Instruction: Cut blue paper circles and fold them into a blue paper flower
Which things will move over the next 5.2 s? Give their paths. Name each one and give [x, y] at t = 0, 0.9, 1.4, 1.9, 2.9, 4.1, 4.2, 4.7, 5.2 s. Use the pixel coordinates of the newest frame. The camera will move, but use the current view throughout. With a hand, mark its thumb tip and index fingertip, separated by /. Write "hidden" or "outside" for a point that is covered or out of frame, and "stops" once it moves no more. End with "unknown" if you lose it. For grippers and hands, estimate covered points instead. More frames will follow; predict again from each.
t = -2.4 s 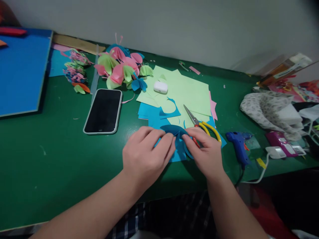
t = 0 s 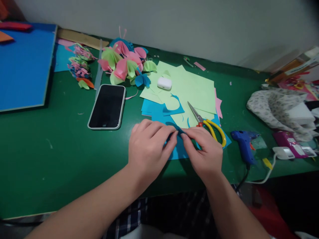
folded blue paper circles: [176, 130] [178, 130] [180, 132] [180, 133] [191, 132] [183, 124] [182, 123] [180, 127] [176, 129]
left hand: [175, 133]/[174, 134] [178, 135]/[175, 129] [173, 129]/[170, 136] [173, 128]/[164, 138] [182, 141]/[187, 116] [181, 129]/[174, 122] [181, 130]/[173, 122] [182, 129]/[176, 133] [180, 132]/[176, 137]
right hand: [184, 134]/[178, 132] [189, 135]/[182, 131] [185, 137]/[184, 126] [184, 136]/[182, 133] [196, 125]/[197, 111] [187, 132]/[200, 110] [187, 133]/[200, 110] [187, 134]/[202, 110] [183, 139]/[200, 110]

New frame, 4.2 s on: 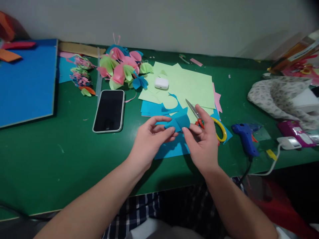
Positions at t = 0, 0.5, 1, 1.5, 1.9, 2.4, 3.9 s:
folded blue paper circles: [178, 121] [177, 125] [173, 127] [170, 126] [170, 125] [179, 123] [187, 128]
left hand: [178, 127]/[170, 121] [178, 127]/[173, 131] [177, 129]/[174, 134] [176, 128]/[173, 133] [175, 128]/[172, 132] [171, 130]/[173, 131] [176, 140]/[182, 138]
right hand: [184, 130]/[195, 107] [184, 131]/[195, 106] [181, 136]/[194, 107] [178, 137]/[190, 109] [178, 137]/[189, 108] [176, 137]/[181, 122] [187, 137]/[187, 144]

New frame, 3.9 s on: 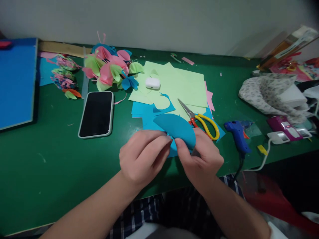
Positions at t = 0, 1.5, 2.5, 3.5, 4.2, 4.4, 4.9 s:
folded blue paper circles: [176, 129] [176, 124] [170, 140] [174, 140] [174, 141] stops
left hand: [166, 143]/[171, 141] [165, 135]/[159, 110] [165, 141]/[161, 113] [168, 145]/[168, 125] [164, 146]/[171, 125] [161, 147]/[171, 125] [159, 146]/[172, 124]
right hand: [176, 139]/[177, 146] [174, 130]/[184, 109] [179, 142]/[190, 108] [185, 134]/[193, 103] [188, 134]/[199, 101] [189, 134]/[199, 101] [185, 138]/[193, 105]

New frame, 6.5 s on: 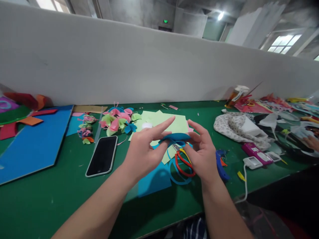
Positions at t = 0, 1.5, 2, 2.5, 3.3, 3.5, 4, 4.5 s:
folded blue paper circles: [176, 138] [179, 133] [178, 135] [176, 135] [179, 139] [178, 141] [181, 135] [183, 135]
left hand: [167, 140]/[173, 117] [176, 139]/[182, 130] [173, 138]/[179, 125] [172, 137]/[180, 127] [176, 141]/[184, 130] [173, 139]/[184, 129] [178, 144]/[189, 133] [180, 143]/[184, 139]
right hand: [183, 142]/[188, 122] [185, 140]/[182, 136] [187, 141]/[181, 136] [184, 143]/[181, 138] [181, 142]/[177, 135] [180, 143]/[177, 136] [186, 143]/[181, 138] [186, 140]/[183, 136]

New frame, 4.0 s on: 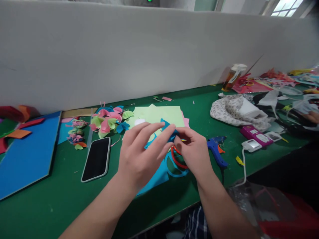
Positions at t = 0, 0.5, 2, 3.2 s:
folded blue paper circles: [168, 130] [170, 129] [171, 133] [154, 153]
left hand: [165, 140]/[172, 127] [166, 139]/[170, 134] [154, 136]/[159, 134] [141, 159]/[145, 159]
right hand: [175, 137]/[169, 133] [175, 134]/[172, 130] [180, 130]/[184, 118] [155, 154]/[157, 134]

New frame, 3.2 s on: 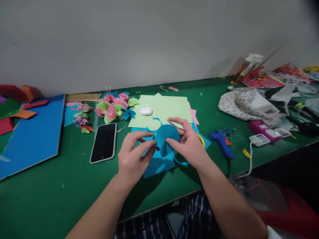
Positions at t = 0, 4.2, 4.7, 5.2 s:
blue hot glue gun: [221, 141] hidden [211, 163] hidden
left hand: [152, 143]/[157, 144] [155, 150]/[159, 150] [152, 151]/[159, 152] [153, 151]/[159, 153]

